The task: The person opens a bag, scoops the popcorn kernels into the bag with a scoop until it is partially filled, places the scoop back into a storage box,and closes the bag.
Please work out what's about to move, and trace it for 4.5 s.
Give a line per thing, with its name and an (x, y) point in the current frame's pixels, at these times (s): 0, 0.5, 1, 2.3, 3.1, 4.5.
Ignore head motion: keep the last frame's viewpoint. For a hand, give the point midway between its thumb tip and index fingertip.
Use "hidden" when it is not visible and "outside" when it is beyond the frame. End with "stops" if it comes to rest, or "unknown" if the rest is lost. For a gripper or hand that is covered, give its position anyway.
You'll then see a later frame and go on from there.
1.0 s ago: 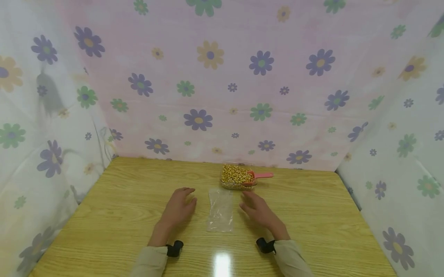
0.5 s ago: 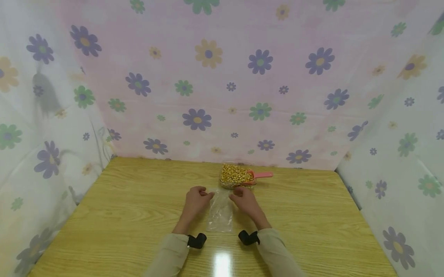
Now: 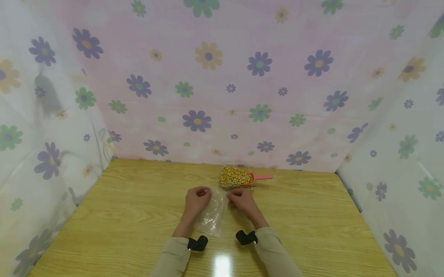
clear plastic zip bag: (213, 214) (216, 214) (216, 219) (218, 220) (222, 207) (225, 200)
left hand: (206, 191) (206, 190) (208, 192) (210, 193) (215, 192) (219, 194)
right hand: (222, 195) (223, 194) (225, 201) (224, 204) (224, 198) (224, 197)

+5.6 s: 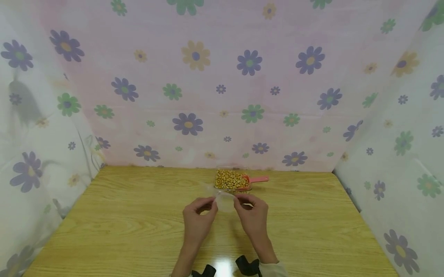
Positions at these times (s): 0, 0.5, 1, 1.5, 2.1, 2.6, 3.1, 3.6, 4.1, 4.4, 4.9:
clear plastic zip bag: (223, 197) (223, 200) (225, 198) (223, 203) (221, 212) (219, 214) stops
right hand: (229, 197) (228, 197) (233, 196) (223, 200) (223, 194) (247, 192) (262, 182) (255, 177) (252, 172) (252, 168) (260, 168)

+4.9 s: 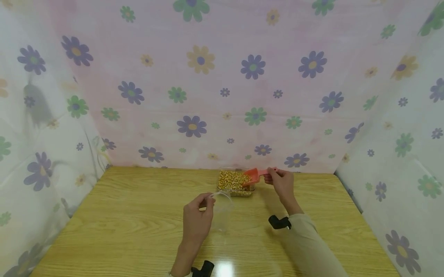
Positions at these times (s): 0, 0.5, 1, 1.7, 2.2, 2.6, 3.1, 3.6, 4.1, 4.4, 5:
pink plastic scoop: (255, 175) (249, 181) (250, 182) (248, 180) (247, 184) (244, 191) (242, 196) stops
right hand: (263, 169) (257, 177) (260, 182) (261, 180) (262, 183) (260, 187) (258, 190) (259, 191) (257, 191) (256, 188) (254, 184)

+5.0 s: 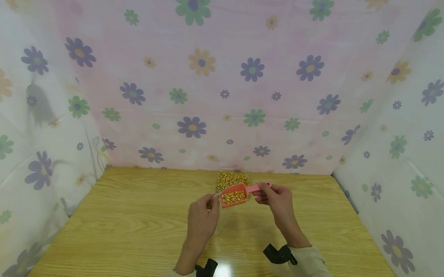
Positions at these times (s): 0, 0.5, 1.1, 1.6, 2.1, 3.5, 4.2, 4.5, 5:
pink plastic scoop: (239, 194) (238, 192) (238, 189) (256, 173) (253, 179) (246, 182) stops
right hand: (253, 184) (250, 182) (248, 179) (265, 168) (259, 172) (258, 182) stops

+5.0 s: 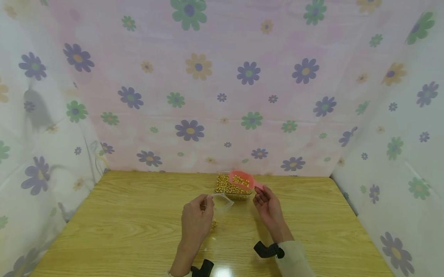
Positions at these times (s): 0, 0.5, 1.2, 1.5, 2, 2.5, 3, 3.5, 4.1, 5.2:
clear plastic zip bag: (219, 212) (218, 213) (217, 217) (217, 219) (219, 219) (219, 220) (220, 221) stops
pink plastic scoop: (245, 182) (242, 187) (238, 207) (236, 209) (237, 207) (237, 206) (236, 207) (234, 209) stops
right hand: (258, 186) (256, 190) (255, 206) (253, 209) (254, 208) (253, 207) (252, 206) (249, 207) (249, 206) (243, 210)

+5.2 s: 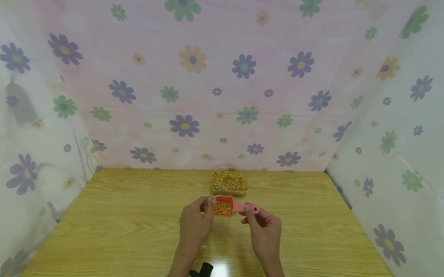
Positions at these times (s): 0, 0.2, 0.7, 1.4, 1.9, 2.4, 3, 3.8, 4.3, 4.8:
pink plastic scoop: (229, 206) (229, 207) (229, 208) (230, 207) (231, 206) (239, 199) (242, 175) (243, 181) stops
left hand: (209, 201) (209, 201) (208, 201) (207, 201) (205, 202) (202, 205) stops
right hand: (240, 206) (239, 207) (238, 208) (237, 208) (245, 205) (255, 199) (250, 174) (250, 178) (252, 180) (252, 181)

